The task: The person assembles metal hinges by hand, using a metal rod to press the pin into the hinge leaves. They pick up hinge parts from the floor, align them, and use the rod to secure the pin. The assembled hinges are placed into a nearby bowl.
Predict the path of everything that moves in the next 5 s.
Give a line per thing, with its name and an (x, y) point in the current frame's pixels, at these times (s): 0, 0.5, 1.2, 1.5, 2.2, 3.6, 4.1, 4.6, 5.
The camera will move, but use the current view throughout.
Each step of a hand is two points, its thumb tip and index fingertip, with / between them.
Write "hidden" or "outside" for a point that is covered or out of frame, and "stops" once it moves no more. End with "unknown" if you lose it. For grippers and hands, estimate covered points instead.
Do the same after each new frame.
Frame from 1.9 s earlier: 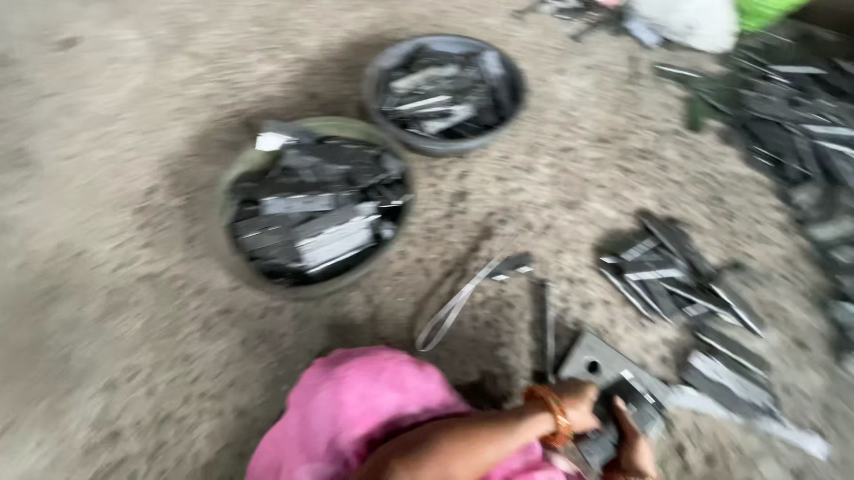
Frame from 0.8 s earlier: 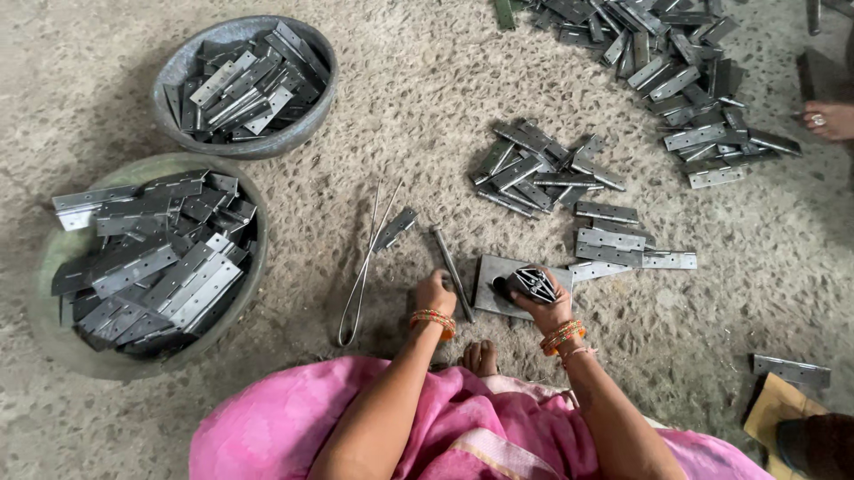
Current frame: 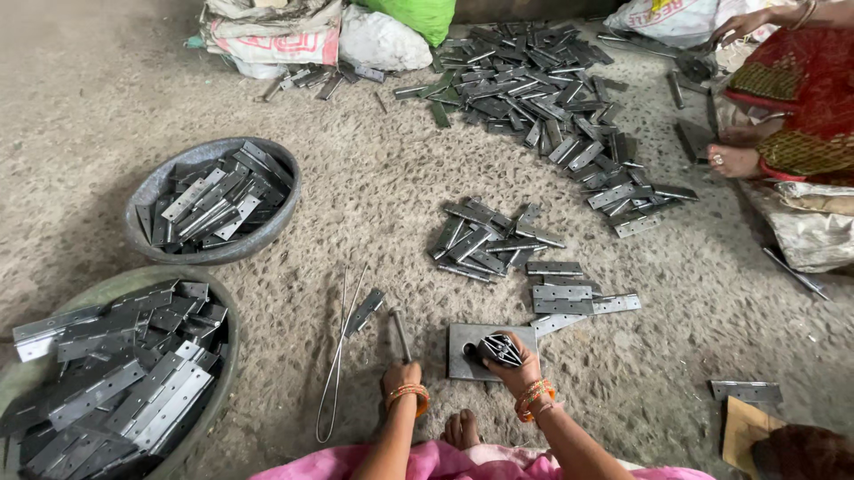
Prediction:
bundle of dark metal hinges: (496, 351) (511, 361) stops
long steel bolt rod: (404, 347) (469, 295) (490, 328) (503, 357) (498, 341) (418, 344) (415, 363) (432, 364) (434, 357)
left hand: (414, 359)/(409, 364) (469, 336)/(463, 333) (486, 371)/(479, 355) (498, 387)/(491, 375) (486, 371)/(481, 356) (419, 359)/(414, 360) (417, 376)/(412, 375) (422, 386)/(419, 382) (460, 367)/(453, 360)
right hand: (479, 358)/(488, 332) (491, 368)/(501, 341) (496, 365)/(504, 340) (495, 367)/(503, 339) (490, 367)/(499, 340) (491, 366)/(499, 342) (493, 368)/(503, 341) stops

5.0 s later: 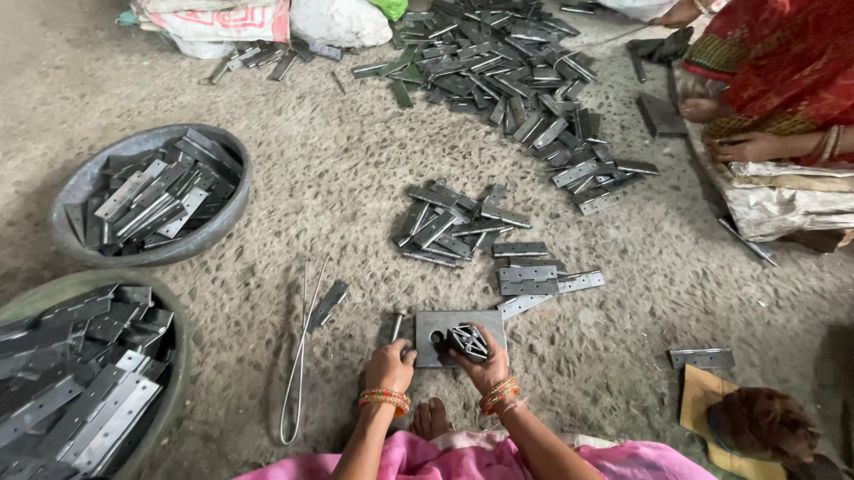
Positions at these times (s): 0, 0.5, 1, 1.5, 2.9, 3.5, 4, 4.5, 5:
bundle of dark metal hinges: (466, 341) (489, 328) (502, 321) (452, 296) hidden hidden hidden hidden hidden
long steel bolt rod: (394, 341) (420, 344) stops
steel hinge with protruding pin: hidden hidden hidden hidden (453, 225) (470, 217) (475, 245) (489, 318) (554, 350)
left hand: (416, 351)/(409, 344) (438, 345)/(429, 337) (480, 344)/(458, 323) (464, 339)/(463, 332) (431, 268)/(424, 264) (462, 222)/(457, 220) (479, 258)/(477, 258) (479, 334)/(476, 322) (556, 368)/(537, 359)
right hand: (451, 352)/(462, 324) (474, 328)/(479, 322) (467, 307)/(477, 289) (454, 321)/(451, 304) (565, 322)/(562, 311) (569, 308)/(564, 301) (552, 320)/(548, 312) (550, 331)/(548, 323) (548, 338)/(542, 344)

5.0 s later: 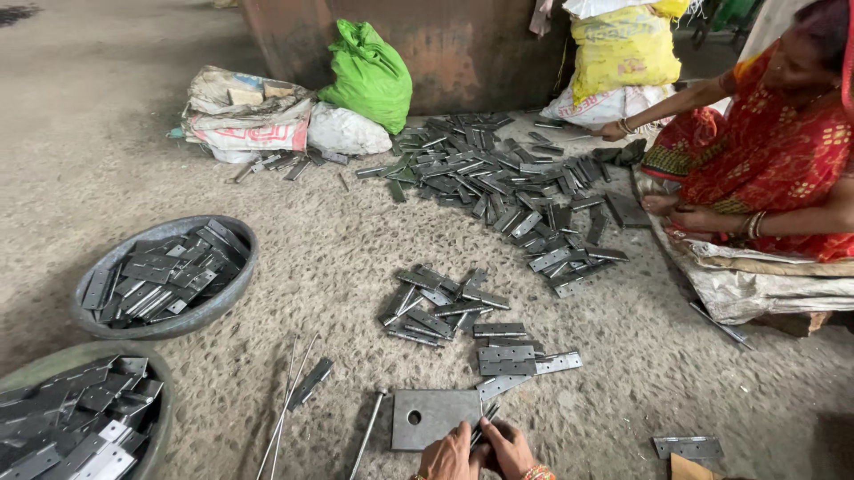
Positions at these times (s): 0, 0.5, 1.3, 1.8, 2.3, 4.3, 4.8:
steel hinge with protruding pin: (482, 425) (447, 442) (431, 391) (424, 393) (429, 390) hidden hidden
left hand: (486, 447)/(468, 437) (440, 439)/(435, 425) (439, 394)/(433, 383) (445, 398)/(437, 392) (452, 394)/(449, 392) unknown
right hand: (477, 412)/(474, 420) (458, 435)/(450, 433) (421, 385)/(422, 377) (484, 367)/(495, 342) (510, 379)/(505, 344) unknown

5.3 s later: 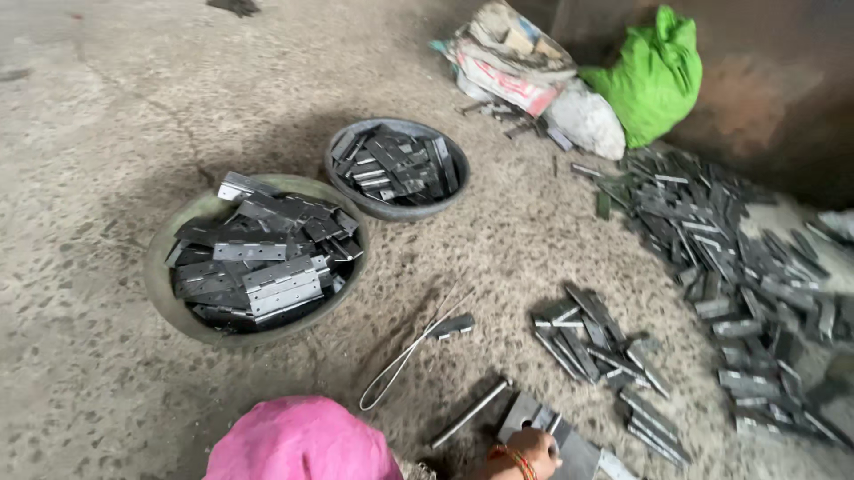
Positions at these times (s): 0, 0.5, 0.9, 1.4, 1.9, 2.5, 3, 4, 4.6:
steel hinge with protruding pin: (544, 425) (543, 446) (543, 446) (543, 446) hidden hidden hidden hidden hidden
grey steel hinge: hidden (558, 476) (514, 416) (538, 428) (542, 437) (533, 455) stops
steel hinge with holes: (617, 468) (617, 468) outside (622, 472) outside outside (532, 398) outside outside
left hand: (563, 460)/(552, 455) (554, 461)/outside (519, 426)/(504, 419) (538, 469)/(535, 443) (535, 468)/(532, 444) outside (518, 423)/(523, 390) outside/(623, 479) outside
right hand: (612, 450)/(612, 460) outside outside (608, 469)/(625, 444) outside/(659, 457) outside outside outside outside

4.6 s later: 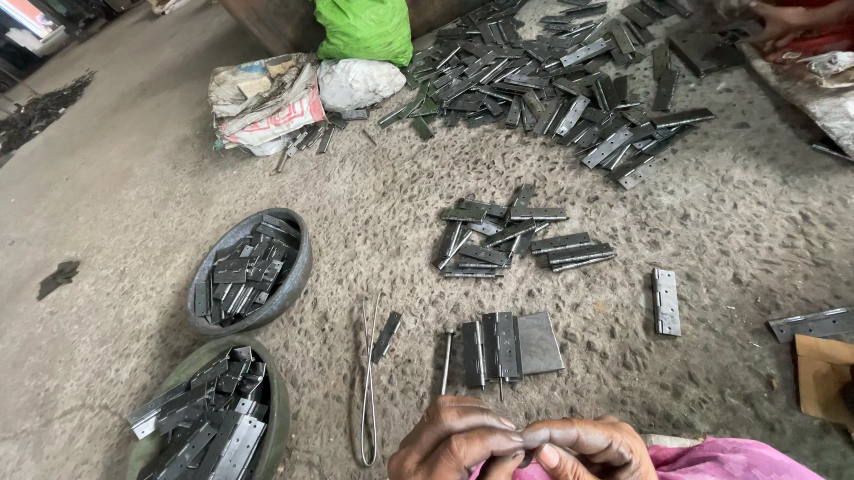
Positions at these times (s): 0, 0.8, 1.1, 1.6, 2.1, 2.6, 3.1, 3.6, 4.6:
left hand: (527, 443)/(510, 435) (510, 440)/(503, 421) (508, 446)/(503, 428) (507, 448)/(501, 435) (438, 420)/(439, 429) (523, 465)/(510, 448) (528, 443)/(513, 434) (523, 443)/(508, 433) (407, 383)/(409, 385)
right hand: (545, 455)/(528, 443) (543, 455)/(512, 427) (544, 455)/(513, 428) (546, 458)/(517, 428) (551, 453)/(524, 435) (547, 459)/(527, 444) (542, 450)/(525, 427) (541, 445)/(523, 424) (538, 446)/(521, 407)

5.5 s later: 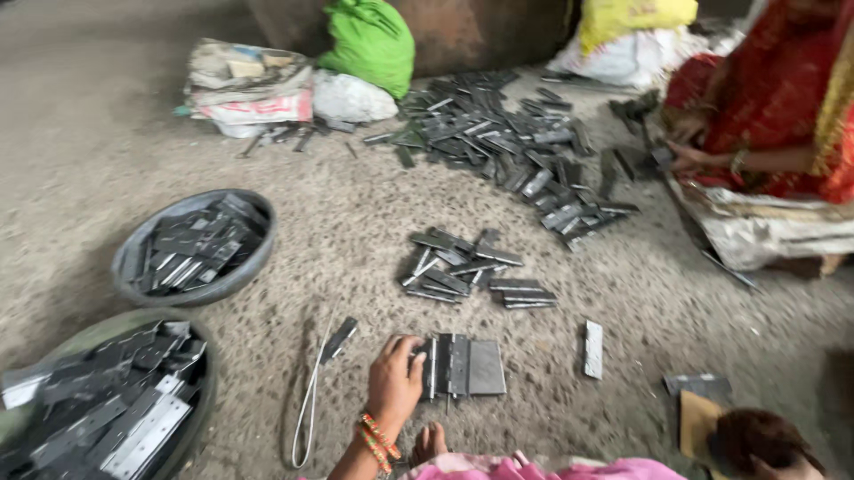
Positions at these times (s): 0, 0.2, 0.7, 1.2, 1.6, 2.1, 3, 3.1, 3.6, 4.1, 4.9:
brown cloth rag: (765, 443) (668, 418) (416, 353) (223, 401) (273, 410) (251, 414) (302, 422) (310, 420) (318, 415) (311, 422) (307, 447)
left hand: (420, 355)/(419, 342) (419, 354)/(415, 342) (421, 400)/(409, 362) (255, 340)/(276, 331) (316, 364)/(328, 343) (307, 398)/(313, 356) (359, 387)/(352, 378) (363, 383)/(356, 374) (362, 372)/(359, 370) (357, 368)/(354, 368) (337, 414)/(336, 395)

